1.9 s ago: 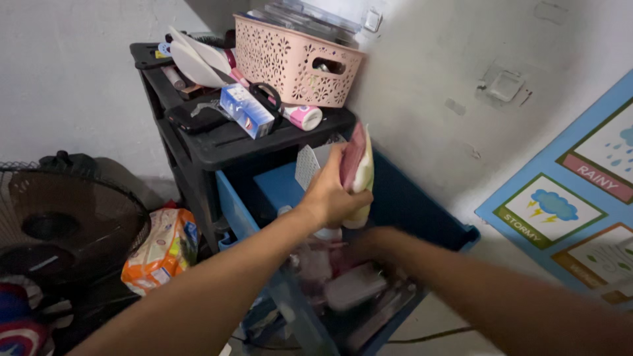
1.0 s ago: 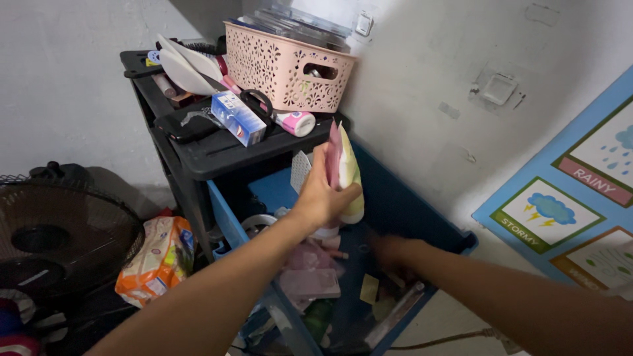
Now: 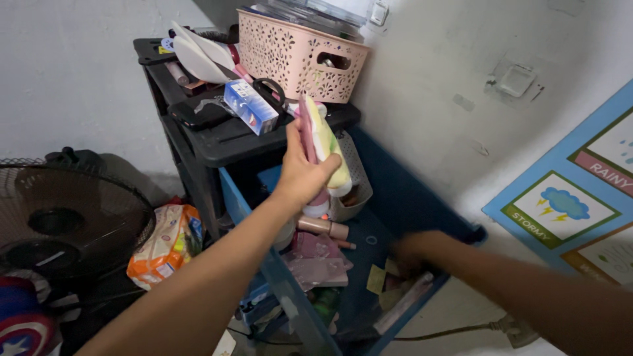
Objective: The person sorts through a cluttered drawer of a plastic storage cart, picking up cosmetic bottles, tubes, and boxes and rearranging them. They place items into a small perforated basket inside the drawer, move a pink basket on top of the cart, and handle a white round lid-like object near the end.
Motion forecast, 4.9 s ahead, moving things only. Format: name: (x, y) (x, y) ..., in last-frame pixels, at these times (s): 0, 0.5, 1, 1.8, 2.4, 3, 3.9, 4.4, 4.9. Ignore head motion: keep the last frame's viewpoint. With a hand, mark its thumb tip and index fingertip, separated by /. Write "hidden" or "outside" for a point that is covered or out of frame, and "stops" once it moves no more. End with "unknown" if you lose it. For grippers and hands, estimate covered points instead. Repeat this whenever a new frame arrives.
pink cosmetic tube: (309, 148) (310, 151) (309, 146) (304, 151) (305, 152) (311, 150) (370, 158) (407, 175) (404, 190)
cream and yellow lotion tube: (327, 146) (329, 149) (329, 149) (326, 154) (326, 154) (333, 156) (376, 167) (408, 207) (420, 214)
left hand: (337, 155)/(310, 119) (338, 160)/(313, 125) (340, 162)/(315, 126) (338, 166)/(315, 129) (339, 167)/(316, 131) (344, 172)/(318, 132) (386, 185)/(364, 151) (395, 191)/(394, 169) (392, 218)/(372, 192)
right hand: (401, 275)/(402, 270) (382, 276)/(383, 267) (381, 288)/(371, 280) (383, 289)/(367, 275) (387, 284)/(378, 265) (385, 290)/(365, 278) (361, 213)/(365, 182) (400, 212)/(401, 198) (420, 207)/(424, 181)

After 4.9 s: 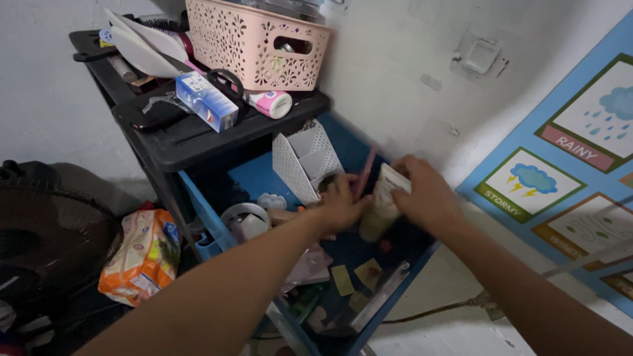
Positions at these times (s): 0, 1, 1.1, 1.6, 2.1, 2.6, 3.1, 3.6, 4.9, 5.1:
pink cosmetic tube: (364, 180) (299, 249) (299, 249) (299, 249) (299, 249) (299, 249) (299, 249) (299, 249) (278, 250) (285, 254)
cream and yellow lotion tube: (385, 203) (369, 203) stops
pink-tipped makeup brush: hidden hidden hidden hidden (356, 271) (378, 218) (348, 183) (332, 126) hidden hidden
left hand: (369, 202)/(348, 178) (323, 234)/(328, 228) (329, 236)/(343, 230) (370, 280)/(373, 272) (353, 265)/(356, 257) (381, 200)/(374, 214) (329, 162)/(324, 157) (272, 161)/(272, 153) (250, 148)/(262, 146) (268, 157)/(278, 157)
right hand: (393, 190)/(395, 163) (381, 264)/(386, 258) (385, 258)/(391, 254) (381, 251)/(386, 252) (401, 239)/(395, 240) (432, 285)/(448, 286) (340, 191)/(348, 205) (320, 131)/(317, 134) (299, 244)/(279, 229) (309, 250)/(291, 233)

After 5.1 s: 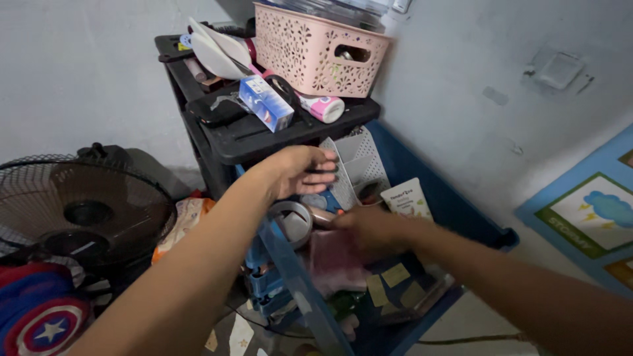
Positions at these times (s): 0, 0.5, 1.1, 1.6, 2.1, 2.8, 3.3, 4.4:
pink cosmetic tube: (336, 253) (485, 177) (540, 166) (456, 187) (459, 216) (448, 203) stops
cream and yellow lotion tube: (412, 212) (418, 234) (470, 244) stops
pink plastic packets: (341, 280) (341, 280) (341, 280) (341, 280) (341, 280) (329, 259) (330, 242) (290, 46)
left hand: (324, 157)/(334, 159) (409, 222)/(396, 223) (464, 251)/(455, 229) (448, 267)/(442, 245) (411, 261)/(415, 252) (334, 209)/(345, 211) (327, 215)/(334, 219) (287, 65)/(277, 48)
right hand: (355, 253)/(338, 234) (488, 175)/(481, 160) (533, 140)/(532, 135) (461, 178)/(470, 172) (458, 185)/(475, 174) (343, 278)/(314, 244) (344, 267)/(320, 229) (292, 63)/(319, 22)

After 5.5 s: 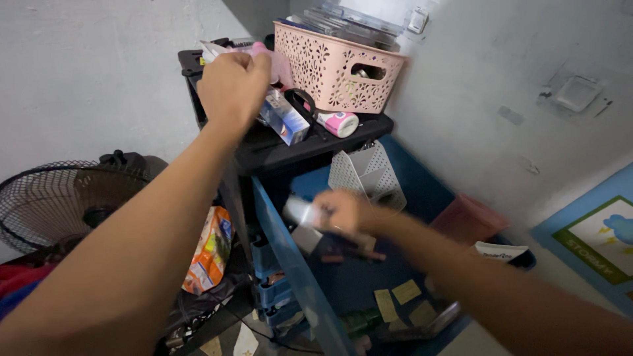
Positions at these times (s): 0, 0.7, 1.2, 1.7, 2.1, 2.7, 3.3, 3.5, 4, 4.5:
pink plastic packets: (269, 67) (228, 74) stops
white tape roll: (305, 213) (292, 71) (273, 27) (277, 78) (268, 76) stops
white USB charger block: (307, 238) (307, 238) (307, 238) (315, 224) (324, 210) (336, 190) (323, 175) (332, 139) (317, 25) (331, 29)
small clear bottle with pink cap: hidden hidden hidden hidden hidden (331, 162) (303, 155) (289, 148) (299, 174) (293, 176)
foundation bottle with pale pink cap: (354, 236) (354, 236) (354, 236) (354, 236) (354, 236) (354, 236) (354, 236) (354, 236) (354, 236) (342, 226)
left hand: (262, 53)/(254, 81) (259, 63)/(280, 68) (279, 40)/(262, 19) (274, 73)/(266, 37) (280, 129)/(281, 121) (352, 141)/(359, 160) (325, 148)/(335, 129) (310, 143)/(317, 135) (313, 144)/(313, 155) (317, 145)/(316, 148)
right hand: (327, 234)/(312, 218) (326, 52)/(305, 59) (321, 164)/(310, 165) (315, 261)/(288, 226) (320, 253)/(318, 241) (337, 138)/(321, 146) (326, 172)/(318, 172) (330, 131)/(329, 132) (323, 21)/(335, 12) (347, 239)/(349, 223)

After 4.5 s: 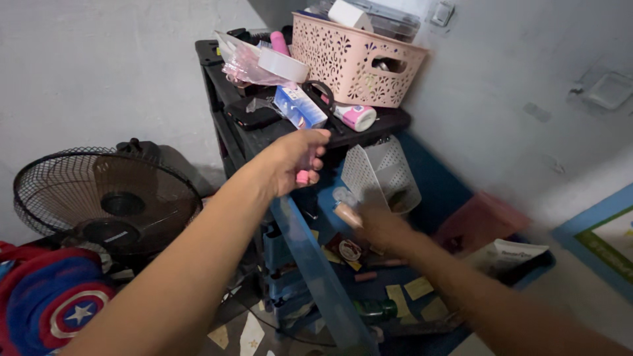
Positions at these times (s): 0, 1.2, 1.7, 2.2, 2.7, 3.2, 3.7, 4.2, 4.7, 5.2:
small clear bottle with pink cap: (304, 166) (301, 139) (286, 140) (281, 140) (304, 158) (331, 150) (360, 135) (333, 161) (341, 176) (340, 176)
foundation bottle with pale pink cap: (351, 218) (320, 140) (299, 138) (291, 138) (329, 153) (380, 151) (414, 145) (378, 164) (384, 172) (382, 173)
plastic-wrapped silver makeup tool: hidden hidden hidden hidden (383, 208) (406, 200) (405, 172) (401, 160) (384, 176) (388, 166)
clear flower-shaped plastic piece: (345, 196) (345, 196) (326, 203) hidden hidden hidden hidden hidden hidden hidden
left hand: (328, 136)/(327, 139) (334, 148)/(321, 130) (320, 144)/(313, 126) (313, 142)/(304, 122) (337, 155)/(332, 140) (366, 150)/(363, 129) (394, 151)/(384, 121) (368, 162)/(360, 141) (373, 174)/(378, 160) (370, 174)/(373, 165)
right hand: (354, 232)/(357, 216) (351, 200)/(353, 197) (331, 217)/(335, 197) (308, 232)/(307, 218) (383, 203)/(378, 223) (399, 208)/(398, 219) (390, 162)/(392, 164) (397, 133)/(400, 141) (389, 160)/(381, 162) (371, 158)/(366, 140)

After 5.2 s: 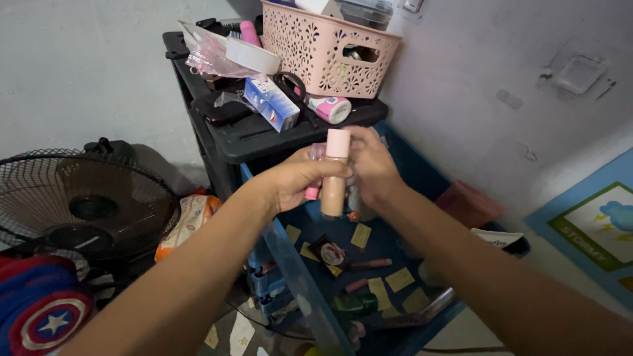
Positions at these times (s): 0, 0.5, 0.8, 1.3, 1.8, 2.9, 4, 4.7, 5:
small clear bottle with pink cap: (315, 172) (294, 163) (293, 161) (296, 161) (283, 155) (276, 161) stops
foundation bottle with pale pink cap: (335, 173) (314, 158) (312, 156) (315, 157) (303, 149) (296, 157) stops
dark red sachet: (329, 254) (324, 248) (347, 201) hidden hidden hidden hidden hidden hidden
yellow paper slip: (310, 251) (310, 251) (310, 251) (310, 251) (310, 251) (315, 249) (318, 240) hidden hidden
left hand: (344, 169)/(348, 159) (325, 156)/(326, 145) (324, 154)/(324, 144) (327, 154)/(326, 145) (314, 148)/(315, 135) (307, 154)/(310, 137) (308, 155)/(310, 139) stops
right hand: (348, 151)/(342, 133) (326, 257)/(324, 239) (351, 204)/(353, 201) (395, 60)/(399, 63) (351, 69)/(354, 83) (323, 252)/(340, 223) (324, 247)/(336, 238) (359, 238)/(357, 226) (352, 231)/(360, 238)

